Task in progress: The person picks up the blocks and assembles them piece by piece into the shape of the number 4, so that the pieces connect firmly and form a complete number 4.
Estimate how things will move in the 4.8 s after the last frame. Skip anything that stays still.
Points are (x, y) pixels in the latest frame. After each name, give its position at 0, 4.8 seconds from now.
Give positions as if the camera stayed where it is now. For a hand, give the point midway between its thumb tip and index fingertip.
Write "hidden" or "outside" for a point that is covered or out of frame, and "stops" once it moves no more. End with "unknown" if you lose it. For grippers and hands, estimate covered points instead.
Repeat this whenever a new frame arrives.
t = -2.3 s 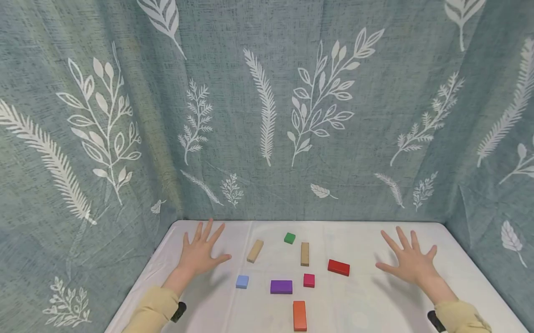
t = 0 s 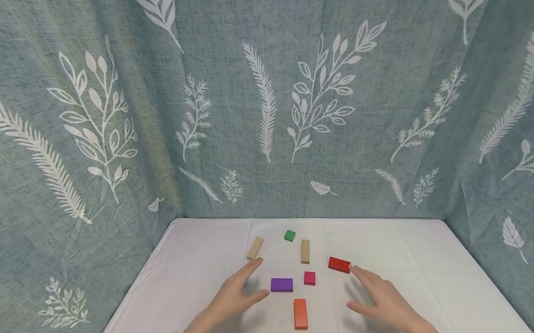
left hand: (256, 270) (291, 301)
right hand: (335, 280) outside

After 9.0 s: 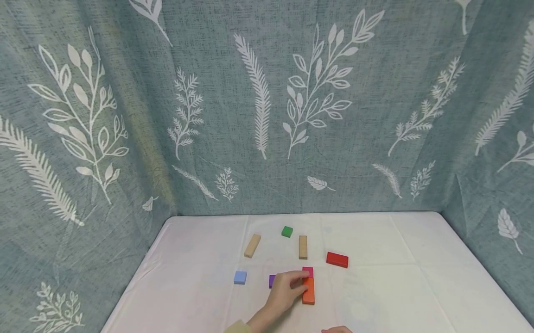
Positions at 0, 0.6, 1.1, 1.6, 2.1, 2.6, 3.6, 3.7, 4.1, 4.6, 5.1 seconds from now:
magenta rectangular block: hidden outside (315, 331) (312, 323) (309, 319) (308, 315) stops
right hand: (313, 331) outside (304, 327) (302, 315) (299, 312) (298, 309) stops

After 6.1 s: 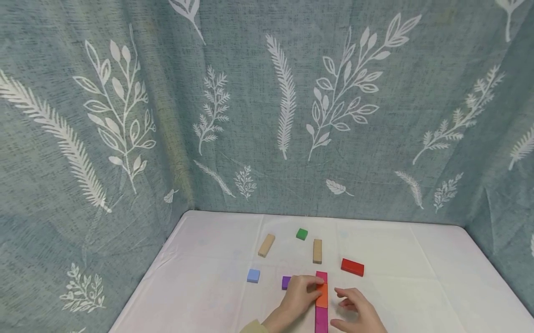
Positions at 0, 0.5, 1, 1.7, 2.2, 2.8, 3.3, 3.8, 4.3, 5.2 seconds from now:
right hand: (319, 300) (330, 279) (340, 261) (348, 257) (346, 264) (344, 266) (344, 267) (344, 267) (344, 267) (344, 259)

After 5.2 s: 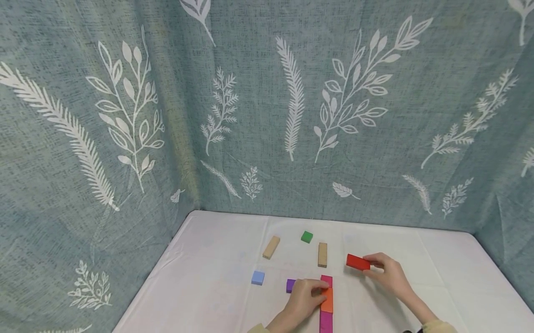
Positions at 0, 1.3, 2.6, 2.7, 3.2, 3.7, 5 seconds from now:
red rectangular block: (358, 263) (351, 267) (346, 281) stops
right hand: (350, 262) (342, 263) (337, 278) stops

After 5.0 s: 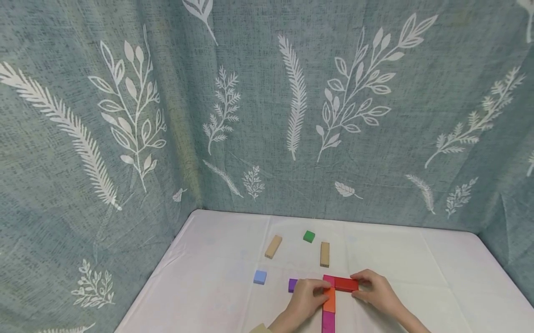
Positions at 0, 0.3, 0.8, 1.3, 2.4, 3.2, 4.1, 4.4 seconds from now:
right hand: (337, 281) (339, 279) (340, 265) (337, 251) (329, 233) (323, 237) (317, 250) (315, 251)

